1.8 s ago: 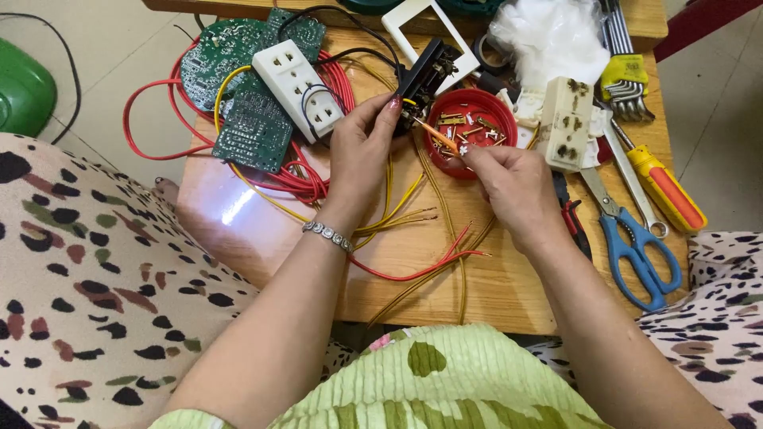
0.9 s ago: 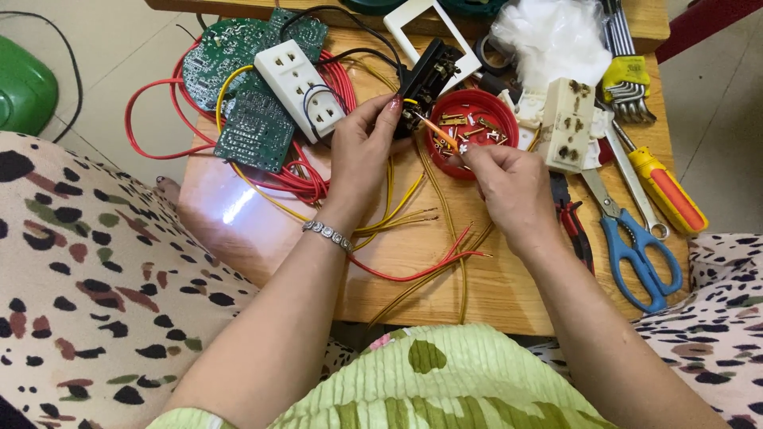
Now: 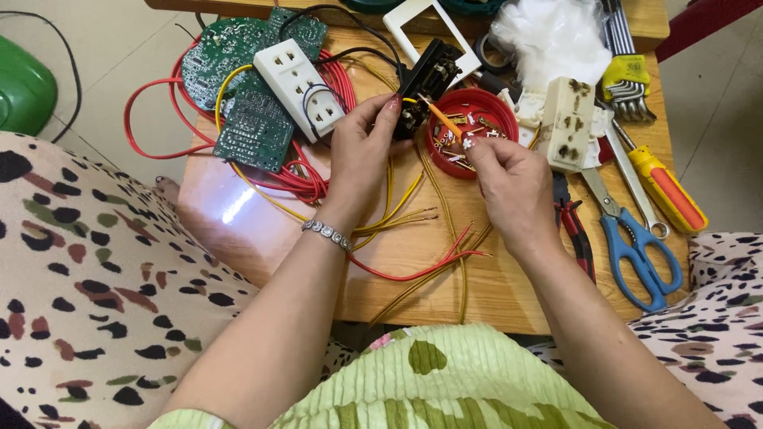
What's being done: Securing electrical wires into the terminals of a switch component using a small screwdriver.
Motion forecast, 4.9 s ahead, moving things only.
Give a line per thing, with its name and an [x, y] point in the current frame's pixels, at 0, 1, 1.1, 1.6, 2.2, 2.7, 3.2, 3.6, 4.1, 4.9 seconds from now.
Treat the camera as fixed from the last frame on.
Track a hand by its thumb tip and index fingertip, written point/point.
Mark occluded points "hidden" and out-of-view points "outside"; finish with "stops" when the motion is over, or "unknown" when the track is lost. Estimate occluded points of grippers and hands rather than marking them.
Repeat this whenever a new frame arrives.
small orange screwdriver: [452, 126] [443, 133] [444, 132] [450, 143] [450, 143] [457, 123] [462, 129] [457, 141] [461, 146] [470, 146]
black switch component: [426, 81] [423, 81] [422, 81] [422, 83] [414, 97] [406, 94] [411, 92] [414, 85] stops
left hand: [396, 102]/[401, 95] [399, 106]/[397, 102] [401, 103]/[398, 100] [397, 108]/[401, 102] [400, 119]/[410, 96] [401, 118]/[413, 91] [402, 117]/[407, 84] [397, 118]/[396, 77] stops
right hand: [471, 144]/[458, 155] [462, 154]/[452, 154] [466, 151]/[453, 152] [456, 160]/[454, 146] [455, 160]/[452, 149] [467, 145]/[459, 138] [465, 155]/[463, 146] [464, 163]/[462, 152] [470, 163]/[467, 159] [477, 160]/[479, 144]

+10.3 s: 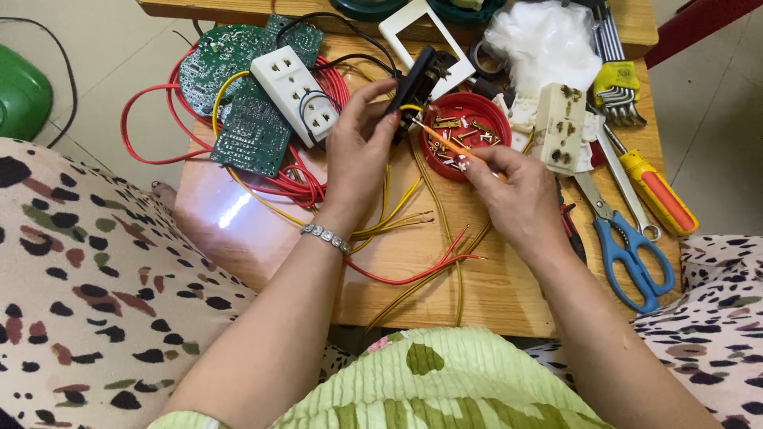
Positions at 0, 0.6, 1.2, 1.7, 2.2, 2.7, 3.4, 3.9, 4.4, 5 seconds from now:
small orange screwdriver: [459, 150] [489, 122] [511, 125] [526, 133] [532, 133] [622, 122] [607, 122] [489, 132] [475, 135] [492, 124]
black switch component: [416, 89] [452, 98] [482, 96] [486, 112] [490, 114] [587, 78] [599, 131] [607, 167] stops
yellow two-core wire: [386, 194] [398, 181] [421, 120] [389, 176] [389, 180] [389, 180] [388, 178] [398, 198] [440, 158] [401, 203]
left hand: [395, 119]/[396, 80] [427, 102]/[430, 75] [415, 103]/[431, 82] [380, 94]/[395, 81] [408, 104]/[408, 93] [395, 116]/[393, 84] [399, 109]/[407, 99] [435, 140]/[449, 130] [437, 143]/[449, 137] [447, 156]/[457, 142]
right hand: [470, 166]/[467, 160] [485, 141]/[462, 147] [493, 136]/[490, 133] [498, 141]/[503, 141] [497, 139]/[506, 135] [592, 112]/[594, 110] [573, 121]/[579, 112] [452, 152]/[471, 117] [466, 151]/[465, 147] [473, 144]/[470, 163]

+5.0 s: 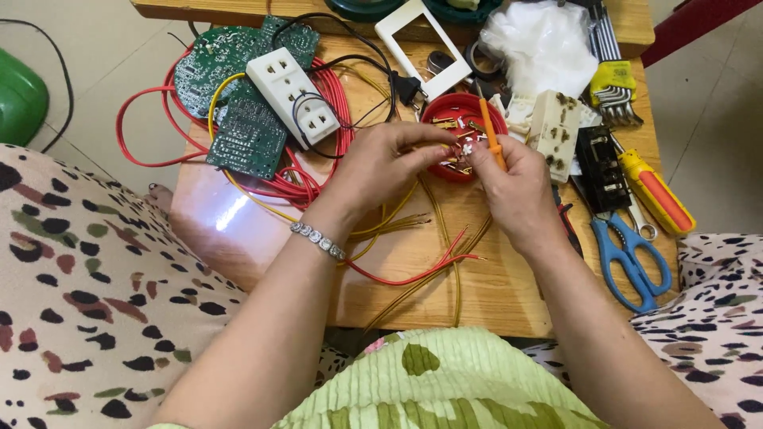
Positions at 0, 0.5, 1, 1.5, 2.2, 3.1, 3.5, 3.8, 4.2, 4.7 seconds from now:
small orange screwdriver: [489, 126] [486, 128] [470, 144] [478, 132] [467, 145] [476, 128] [480, 131] [466, 143] [465, 145] [482, 128]
yellow two-core wire: [399, 205] [425, 178] [423, 172] [430, 170] [427, 166] [435, 172] [430, 170] [426, 175] [424, 179] [428, 171]
left hand: [444, 157]/[454, 144] [446, 157]/[450, 150] [437, 156]/[443, 152] [443, 157]/[444, 149] [430, 152]/[436, 150] [444, 164]/[445, 155] [435, 155]/[439, 152] [431, 151]/[436, 150] [434, 154]/[438, 155] [439, 162]/[440, 155]
right hand: [470, 146]/[467, 164] [467, 144]/[467, 166] [448, 162]/[450, 143] [469, 152]/[465, 164] [446, 171]/[445, 143] [465, 157]/[457, 170] [458, 158]/[457, 143] [446, 167]/[449, 145] [441, 167]/[451, 152] [474, 150]/[467, 167]

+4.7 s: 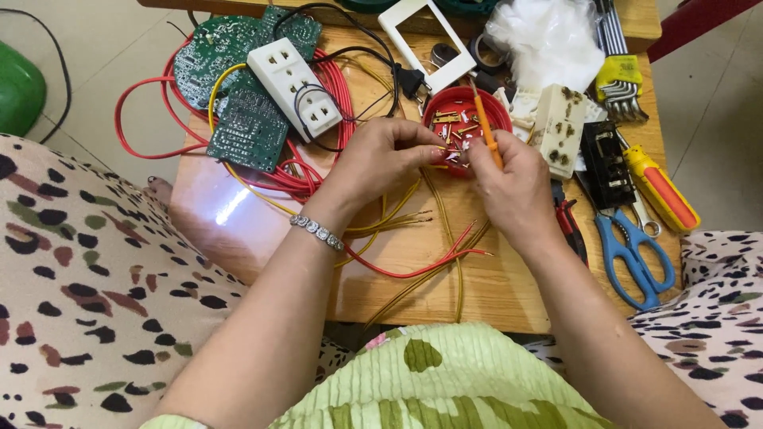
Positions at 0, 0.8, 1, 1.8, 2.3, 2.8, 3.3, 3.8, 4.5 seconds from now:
small orange screwdriver: [484, 124] [472, 136] [479, 130] [487, 122] [485, 123] [480, 127] [478, 134] [483, 128] [484, 131]
yellow two-core wire: [429, 167] [419, 141] [417, 141] [422, 170] [420, 142] [398, 168] [388, 155] [392, 147] [411, 140]
left hand: [441, 158]/[441, 151] [444, 147]/[450, 140] [438, 148]/[443, 145] [442, 141]/[446, 136] [452, 155]/[452, 142] [421, 103]/[425, 105] [366, 70]/[385, 78] [397, 91]/[406, 95] [436, 150]/[438, 140]
right hand: [475, 146]/[468, 164] [458, 156]/[454, 170] [463, 147]/[461, 150] [471, 140]/[467, 155] [469, 146]/[463, 159] [457, 155]/[459, 133] [450, 173]/[447, 149] [463, 159]/[458, 151] [459, 158]/[462, 140]

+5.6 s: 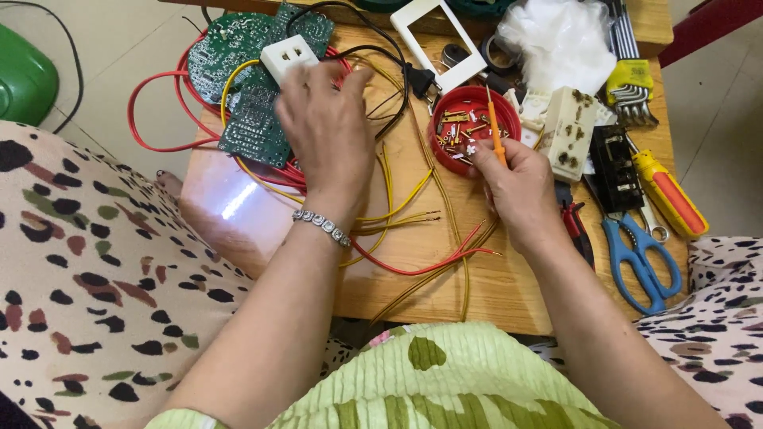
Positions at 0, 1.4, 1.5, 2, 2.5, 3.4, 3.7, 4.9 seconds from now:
small orange screwdriver: [495, 129] [477, 146] [477, 144] [497, 130] [488, 122] [481, 132] [507, 118] [531, 111]
white three-outlet socket block: [298, 73] [319, 37] [325, 37] [431, 84] [382, 70] [440, 114] [470, 117] [494, 99]
yellow two-core wire: [387, 179] [387, 179] [387, 179] [387, 179] [387, 179] [387, 179] [387, 179] [327, 177]
long yellow socket lead: [224, 101] [227, 96] [234, 97] [252, 94] [213, 82] [249, 93] [262, 87] [273, 80]
left hand: [355, 98]/[365, 72] [324, 49]/outside [318, 34]/outside [428, 84]/[393, 13] [365, 63]/[352, 49] [433, 100]/[419, 83] [429, 100]/[429, 90] [416, 119]/[416, 107]
right hand: [479, 152]/[472, 151] [466, 164]/[466, 169] [467, 163]/[467, 167] [476, 146]/[471, 149] [479, 140]/[467, 155] [462, 147]/[458, 131] [478, 141]/[476, 145] [505, 124]/[497, 132]

